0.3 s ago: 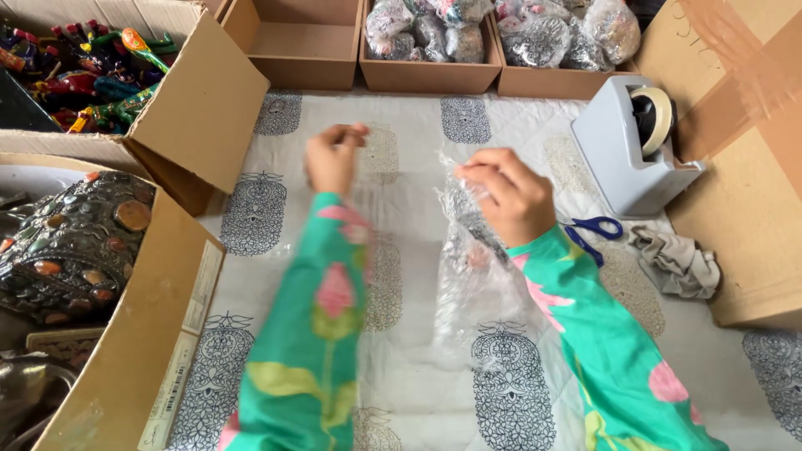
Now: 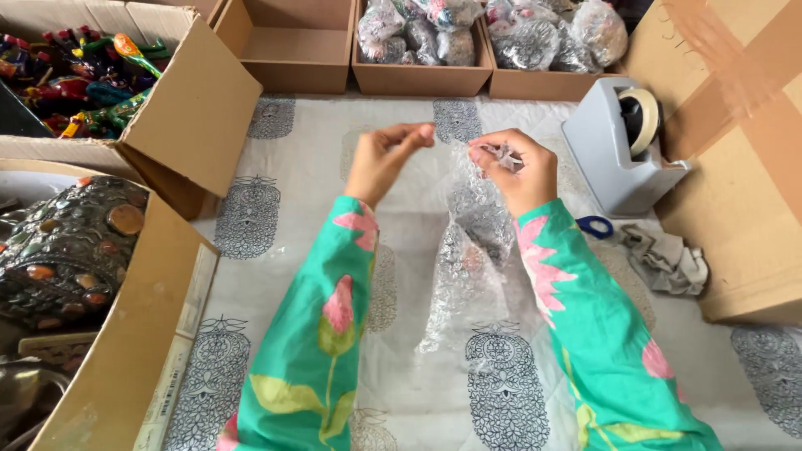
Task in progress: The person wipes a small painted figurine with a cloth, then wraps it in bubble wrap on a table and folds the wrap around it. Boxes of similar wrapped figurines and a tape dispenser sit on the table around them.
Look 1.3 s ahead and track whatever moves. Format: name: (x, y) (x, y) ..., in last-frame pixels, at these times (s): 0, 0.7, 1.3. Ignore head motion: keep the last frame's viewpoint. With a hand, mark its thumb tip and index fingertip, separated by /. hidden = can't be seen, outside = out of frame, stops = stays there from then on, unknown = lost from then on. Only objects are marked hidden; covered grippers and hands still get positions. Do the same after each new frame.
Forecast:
clear bubble wrap sheet: (470, 257) (477, 265) (453, 262)
left hand: (425, 132)/(428, 132) (461, 156)/(455, 153) (430, 157)/(430, 162)
right hand: (473, 155)/(475, 147) (475, 160)/(474, 146) (465, 173)/(471, 164)

